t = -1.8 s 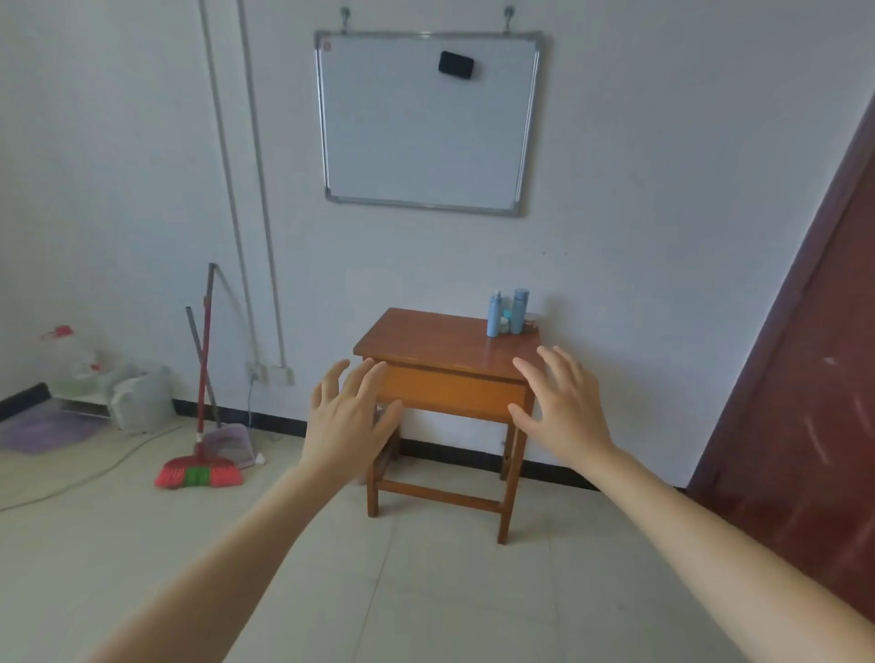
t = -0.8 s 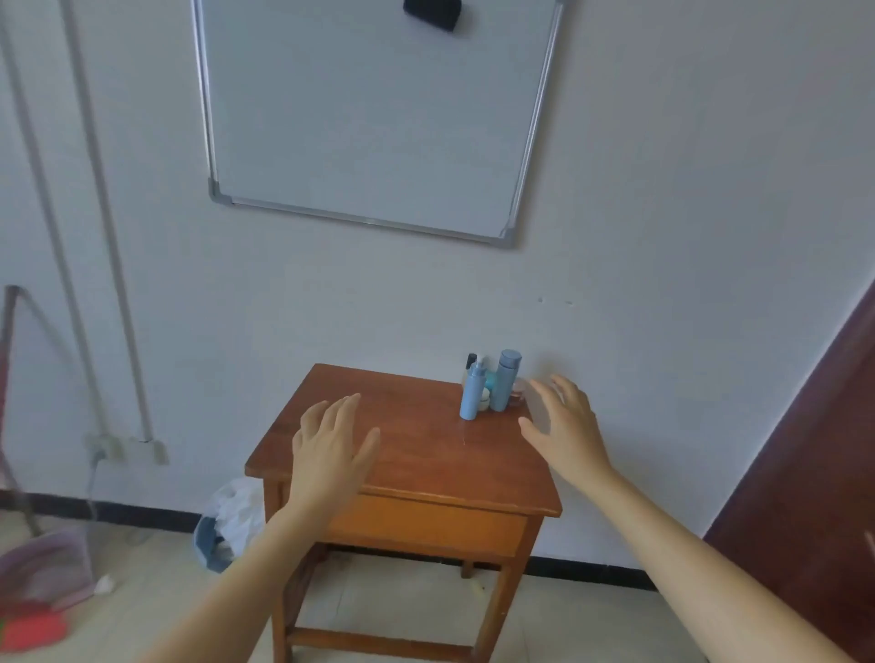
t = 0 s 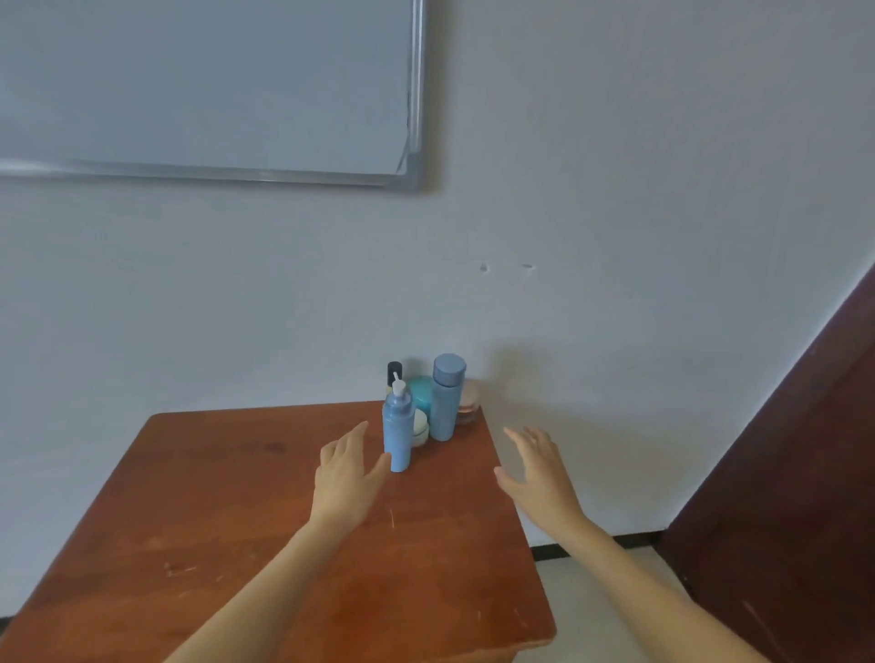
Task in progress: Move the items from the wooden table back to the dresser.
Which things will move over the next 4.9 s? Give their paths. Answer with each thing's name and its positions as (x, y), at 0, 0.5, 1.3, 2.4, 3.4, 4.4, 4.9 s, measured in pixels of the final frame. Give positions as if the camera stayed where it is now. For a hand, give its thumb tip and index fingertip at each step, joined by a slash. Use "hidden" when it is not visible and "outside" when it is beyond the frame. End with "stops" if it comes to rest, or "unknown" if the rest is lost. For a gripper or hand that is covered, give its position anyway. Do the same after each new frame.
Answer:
blue bottle with flat cap: (446, 398) (445, 393) (464, 418) hidden hidden hidden hidden
left hand: (384, 450)/(360, 416) (413, 429)/(396, 394) (414, 428)/(402, 398) unknown
right hand: (494, 461)/(504, 419) (439, 393)/(449, 352) (448, 414)/(460, 379) unknown

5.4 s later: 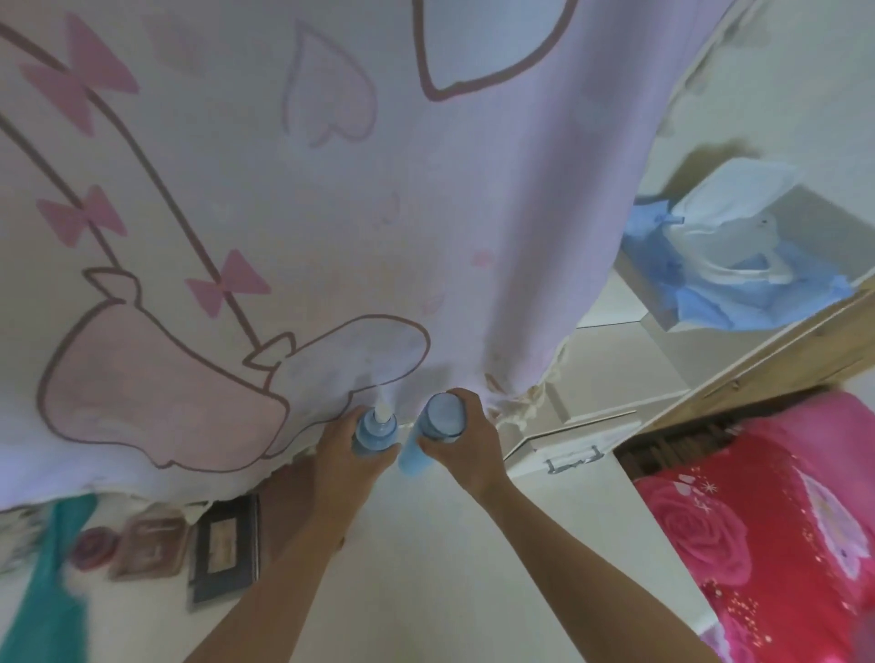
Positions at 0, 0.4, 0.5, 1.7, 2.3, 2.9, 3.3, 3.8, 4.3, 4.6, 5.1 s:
blue pump bottle: (377, 429) (367, 423) (365, 425) (358, 418) stops
blue bottle with flat cap: (435, 429) (422, 413) (422, 413) (415, 400) stops
left hand: (398, 443)/(382, 434) (387, 437)/(355, 400) (386, 439)/(354, 403) outside unknown
right hand: (417, 440)/(445, 395) (404, 422)/(427, 380) (406, 422)/(431, 380) outside unknown

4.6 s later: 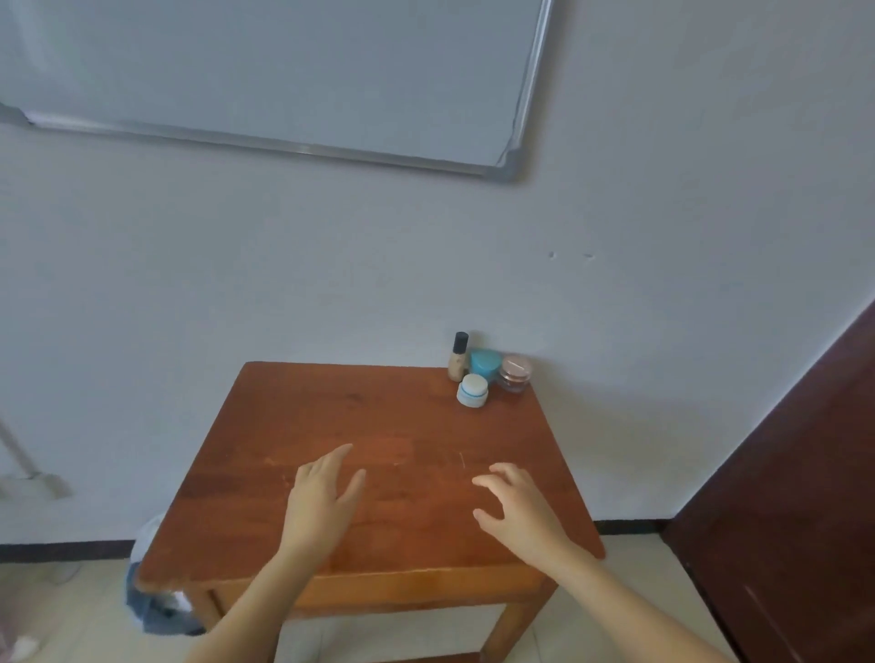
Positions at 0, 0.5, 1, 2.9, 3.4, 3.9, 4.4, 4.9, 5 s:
foundation bottle with black cap: (458, 357) (458, 357) (459, 352) (520, 519) hidden hidden hidden hidden hidden
small white-lidded cream jar: (473, 391) (473, 391) (471, 390) outside hidden hidden hidden hidden hidden
left hand: (360, 465)/(347, 435) (438, 391)/(428, 376) (466, 362)/(457, 352) (541, 547)/(527, 522) unknown
right hand: (471, 502)/(468, 471) (476, 403)/(491, 382) (453, 403)/(470, 379) outside unknown

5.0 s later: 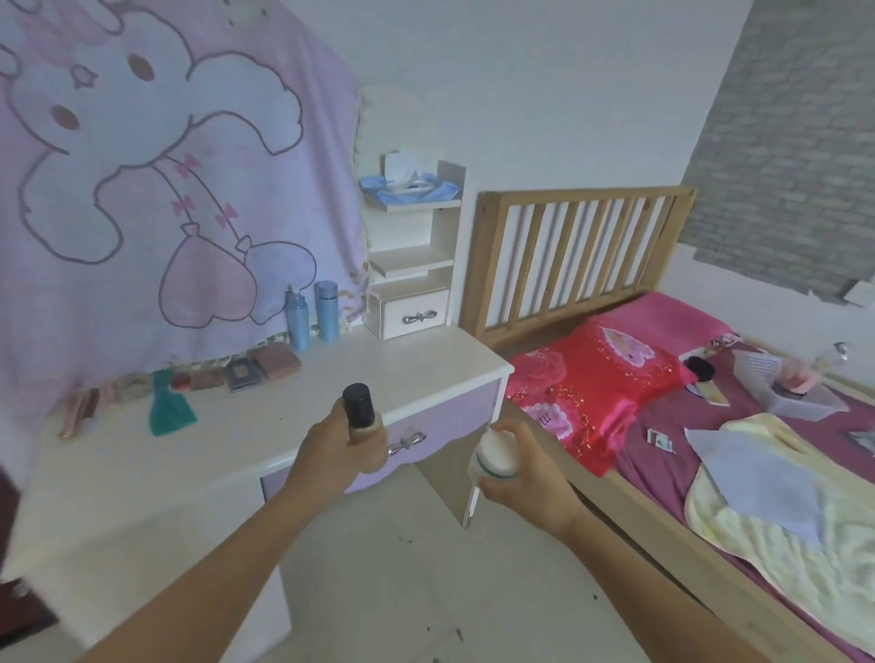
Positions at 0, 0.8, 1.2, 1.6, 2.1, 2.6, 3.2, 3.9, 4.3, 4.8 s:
foundation bottle with black cap: (361, 417) (321, 323) (302, 316) (306, 308) (306, 313) (304, 313) hidden hidden hidden hidden
small white-lidded cream jar: (496, 457) (400, 331) (367, 342) (341, 334) (326, 332) (328, 317) hidden hidden hidden hidden
left hand: (375, 433)/(357, 436) (334, 331)/(327, 351) (324, 332)/(316, 344) (316, 334)/(308, 335) (310, 342)/(297, 346) (244, 408)/(215, 402) outside unknown
right hand: (477, 478)/(488, 429) (392, 349)/(396, 322) (360, 355)/(367, 337) (336, 345)/(337, 330) (324, 353)/(320, 324) (286, 345)/(279, 325) (37, 605)/outside unknown

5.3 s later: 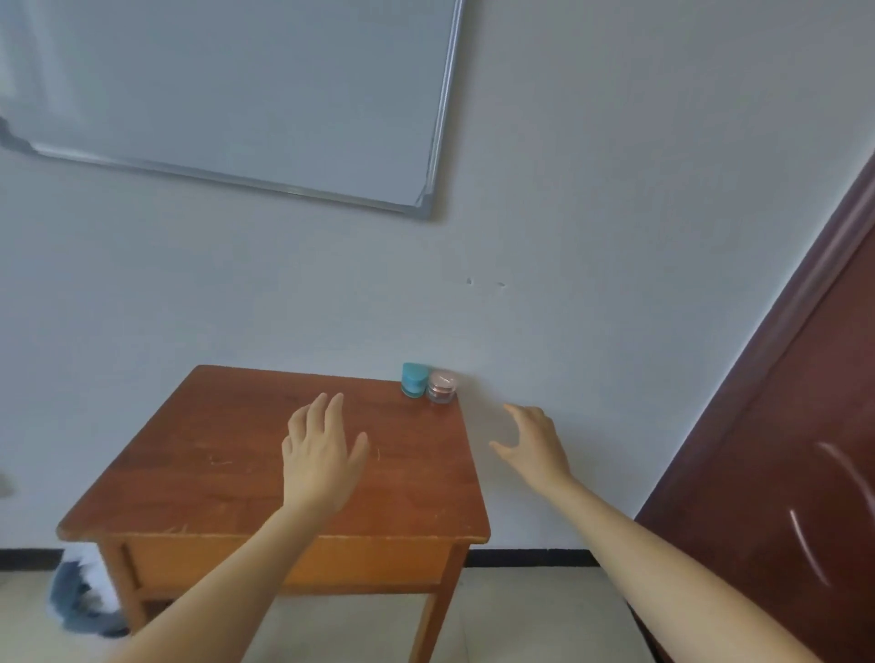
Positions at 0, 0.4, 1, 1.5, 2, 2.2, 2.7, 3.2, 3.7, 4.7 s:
teal jar: (414, 380) (414, 380) (414, 380) (415, 383) (416, 381) (460, 371) (617, 418) (758, 604) hidden hidden
clear jar with pink lid: (442, 387) (442, 387) (442, 387) (439, 384) (454, 395) (503, 405) (680, 481) outside hidden hidden
left hand: (360, 426)/(336, 388) (406, 395)/(388, 370) (419, 385)/(398, 365) (423, 401)/(416, 375) (425, 390)/(419, 369) (466, 382)/(466, 358) (618, 440)/(630, 408) (747, 648)/(806, 611) unknown
right hand: (489, 438)/(504, 400) (461, 412)/(470, 388) (437, 394)/(448, 376) (424, 392)/(443, 374) (442, 404)/(456, 385) (488, 413)/(502, 394) (653, 478)/(678, 461) outside unknown

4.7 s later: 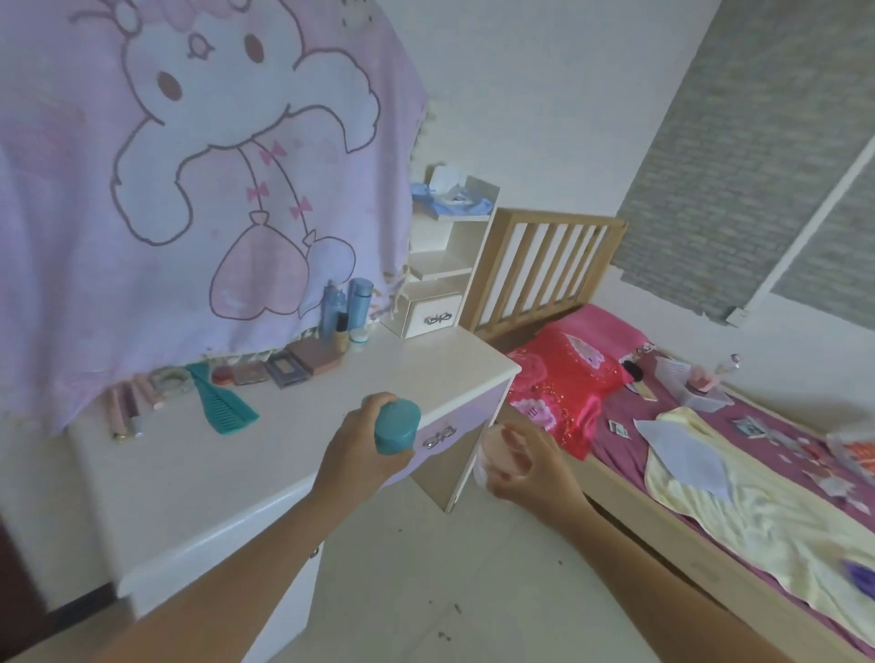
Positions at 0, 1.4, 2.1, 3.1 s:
teal jar: (396, 425) (391, 351) (372, 349) (393, 340)
clear jar with pink lid: (503, 454) (428, 350) (378, 330) (381, 323)
left hand: (410, 448)/(395, 399) (405, 360)/(380, 344) (386, 356)/(357, 346) (407, 350)/(373, 334)
right hand: (486, 482)/(496, 427) (428, 365)/(420, 345) (377, 344)/(369, 325) (431, 341)/(415, 331)

